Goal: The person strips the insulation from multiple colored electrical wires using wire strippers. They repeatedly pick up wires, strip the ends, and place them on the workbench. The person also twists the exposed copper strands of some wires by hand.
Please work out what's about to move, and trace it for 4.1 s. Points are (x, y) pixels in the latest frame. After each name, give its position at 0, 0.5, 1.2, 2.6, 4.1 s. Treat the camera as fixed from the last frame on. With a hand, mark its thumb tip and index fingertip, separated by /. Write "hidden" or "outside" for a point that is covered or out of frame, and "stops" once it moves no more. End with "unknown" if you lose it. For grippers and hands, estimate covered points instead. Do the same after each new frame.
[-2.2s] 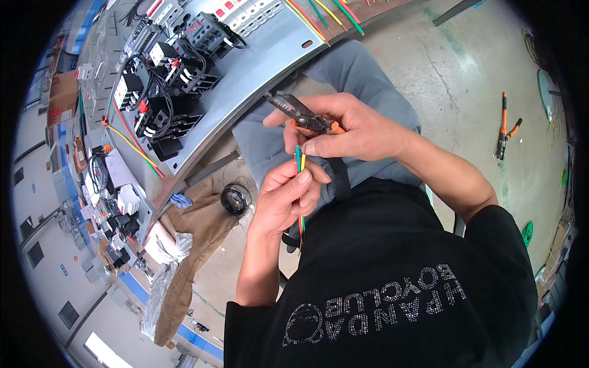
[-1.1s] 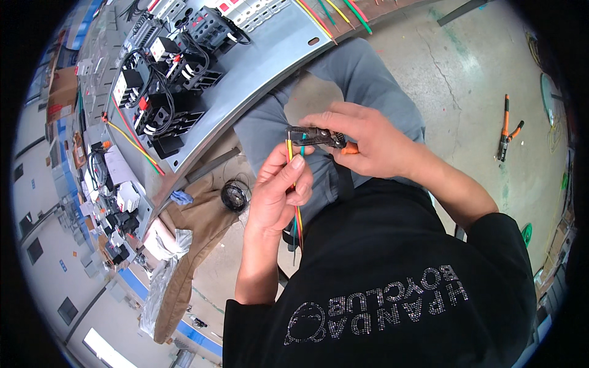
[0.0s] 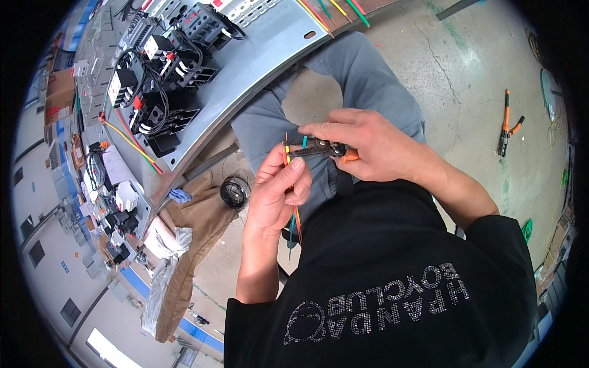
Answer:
orange-handled wire stripper: (329, 149) (329, 145) (397, 69) outside outside
bunch of thin red, yellow and green wires: (294, 195) (296, 197) (209, 223) (122, 120) (133, 127)
left hand: (295, 158)/(304, 147) (299, 157)/(312, 152) (218, 175)/(253, 159) (151, 158)/(149, 145) (146, 158)/(145, 151)
right hand: (340, 156)/(307, 132) (342, 149)/(309, 130) (388, 79)/(376, 57) (410, 9)/outside unknown

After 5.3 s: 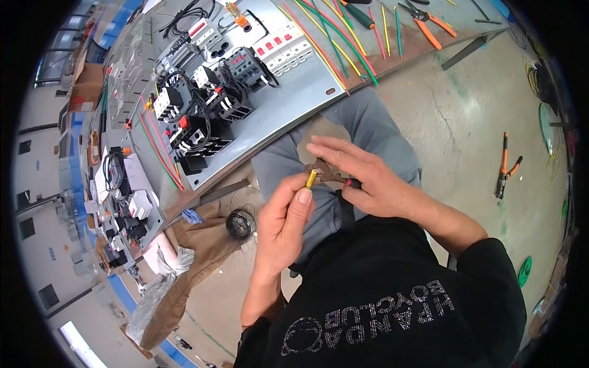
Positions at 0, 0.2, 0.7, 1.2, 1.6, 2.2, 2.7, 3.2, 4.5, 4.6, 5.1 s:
dark cable cutters: (329, 176) (327, 171) (324, 172) (320, 175) (321, 178) (325, 178) (330, 178) (335, 186) (364, 136) (408, 113) (379, 145)
thick yellow wire: (293, 207) (287, 206) (284, 206) (280, 212) (280, 214) (282, 218) (284, 221) (296, 217) (268, 234) (254, 241) (136, 182)
left hand: (306, 192)/(315, 180) (305, 191)/(305, 178) (311, 189)/(305, 176) (315, 191)/(310, 179) (316, 191)/(312, 180) (314, 190)/(309, 184) (316, 192)/(316, 189) (320, 202)/(323, 204) (309, 203)/(312, 204) (290, 212)/(292, 209) (169, 209)/(177, 201)
right hand: (352, 185)/(312, 146) (348, 183)/(309, 145) (344, 182)/(310, 144) (344, 179)/(313, 148) (342, 180)/(319, 149) (338, 181)/(324, 157) (337, 180)/(327, 162) (330, 180)/(324, 166) (364, 138)/(356, 143) (404, 109)/(390, 110) (379, 139)/(370, 143)

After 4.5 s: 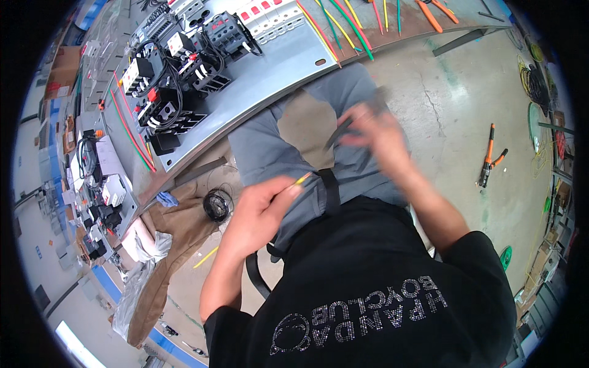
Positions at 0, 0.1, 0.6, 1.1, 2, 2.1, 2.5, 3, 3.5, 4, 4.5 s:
dark cable cutters: (361, 112) (413, 93) (381, 122) (379, 124) (370, 128) (366, 129) (308, 146) (304, 150) (306, 153) (319, 156) (318, 158)
thick yellow wire: (249, 219) (234, 227) (107, 164) (116, 155) stops
thick green wire: (127, 133) (127, 133) (127, 133) (133, 129) (53, 310) (76, 313) (259, 203) (254, 210) (252, 209) (263, 211) (266, 205)
left hand: (294, 183)/(296, 184) (273, 194)/(275, 190) (142, 193)/(150, 183) (143, 155)/(144, 159) unknown
right hand: (356, 115)/(346, 121) (402, 88)/(386, 88) (372, 118)/(360, 121) (368, 121)/(357, 126) (361, 130)/(351, 132) (357, 136)/(347, 136) (321, 155)/(293, 120) (313, 161)/(290, 113) (313, 160)/(290, 112) (315, 161)/(307, 145) (313, 155)/(300, 136)

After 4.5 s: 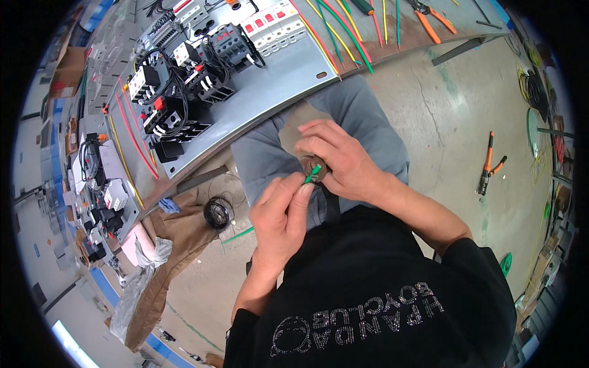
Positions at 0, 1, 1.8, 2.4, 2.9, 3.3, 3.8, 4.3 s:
dark cable cutters: (318, 168) (315, 162) (334, 145) (377, 140) (378, 140) (377, 139) (372, 140) (316, 165)
thick green wire: (268, 213) (276, 199) (260, 218) (119, 182) (124, 162) stops
thick red wire: (133, 138) (133, 138) (133, 138) (133, 138) (133, 138) (131, 148) (100, 157) (278, 199)
left hand: (307, 186)/(302, 177) (301, 181)/(302, 176) (294, 186)/(294, 179) (147, 194)/(152, 185) (147, 167)/(149, 155) (148, 170)/(152, 160) (111, 157)/(108, 144) (292, 183)/(294, 170)
right hand: (313, 166)/(301, 147) (313, 166)/(304, 148) (330, 154)/(324, 147) (368, 146)/(355, 139) (368, 147)/(356, 140) (366, 149)/(355, 140) (361, 155)/(351, 136) (322, 168)/(300, 133)

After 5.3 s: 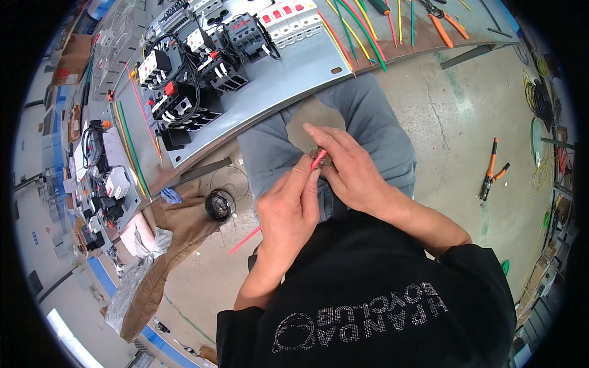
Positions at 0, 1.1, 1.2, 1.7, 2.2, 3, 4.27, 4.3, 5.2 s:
dark cable cutters: (324, 159) (326, 163) (326, 162) (335, 162) (338, 167) (326, 156) (424, 92) (420, 90) (424, 95)
thick red wire: (279, 208) (281, 208) (281, 208) (293, 206) (296, 199) (279, 202) (139, 166) (133, 157) (142, 131)
long thick green wire: (359, 20) (359, 20) (359, 20) (359, 20) (359, 20) (359, 20) (359, 20) (359, 20) outside
left hand: (313, 171)/(310, 153) (317, 174)/(315, 154) (317, 174)/(315, 155) (325, 178)/(320, 171) (324, 181)/(325, 184) (319, 166)/(317, 162) (178, 170)/(181, 159) (171, 167)/(175, 158) (222, 141)/(226, 131)
right hand: (326, 161)/(309, 124) (330, 162)/(309, 127) (328, 165)/(312, 134) (322, 163)/(330, 155) (321, 161)/(330, 152) (324, 157)/(324, 145) (403, 86)/(405, 91) (399, 83)/(402, 88) (399, 91)/(397, 102)

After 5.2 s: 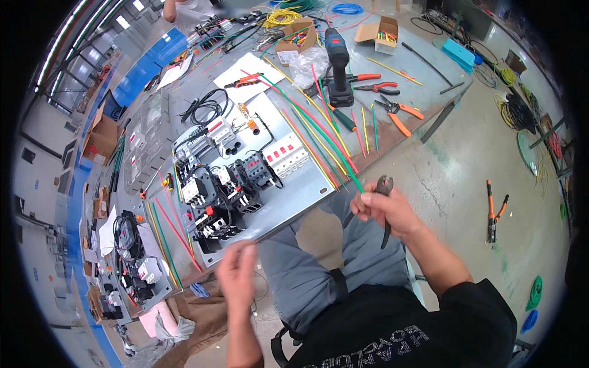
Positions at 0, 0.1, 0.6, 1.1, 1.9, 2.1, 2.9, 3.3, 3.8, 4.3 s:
dark cable cutters: (383, 193) (375, 211) (341, 279) (338, 273) (326, 235) (326, 239) (330, 243) stops
long thick green wire: (318, 126) (312, 139) (231, 146) (128, 202) (290, 272) (292, 273) (291, 279) (291, 281) stops
left hand: (247, 249)/(249, 242) (293, 228)/(297, 217) (181, 82)/(214, 75) unknown
right hand: (363, 197)/(365, 204) (356, 216)/(356, 223) (329, 289)/(334, 281) (331, 285)/(324, 278) (331, 239)/(314, 207) (328, 241)/(315, 208) (331, 246)/(317, 220) (332, 246)/(318, 221) stops

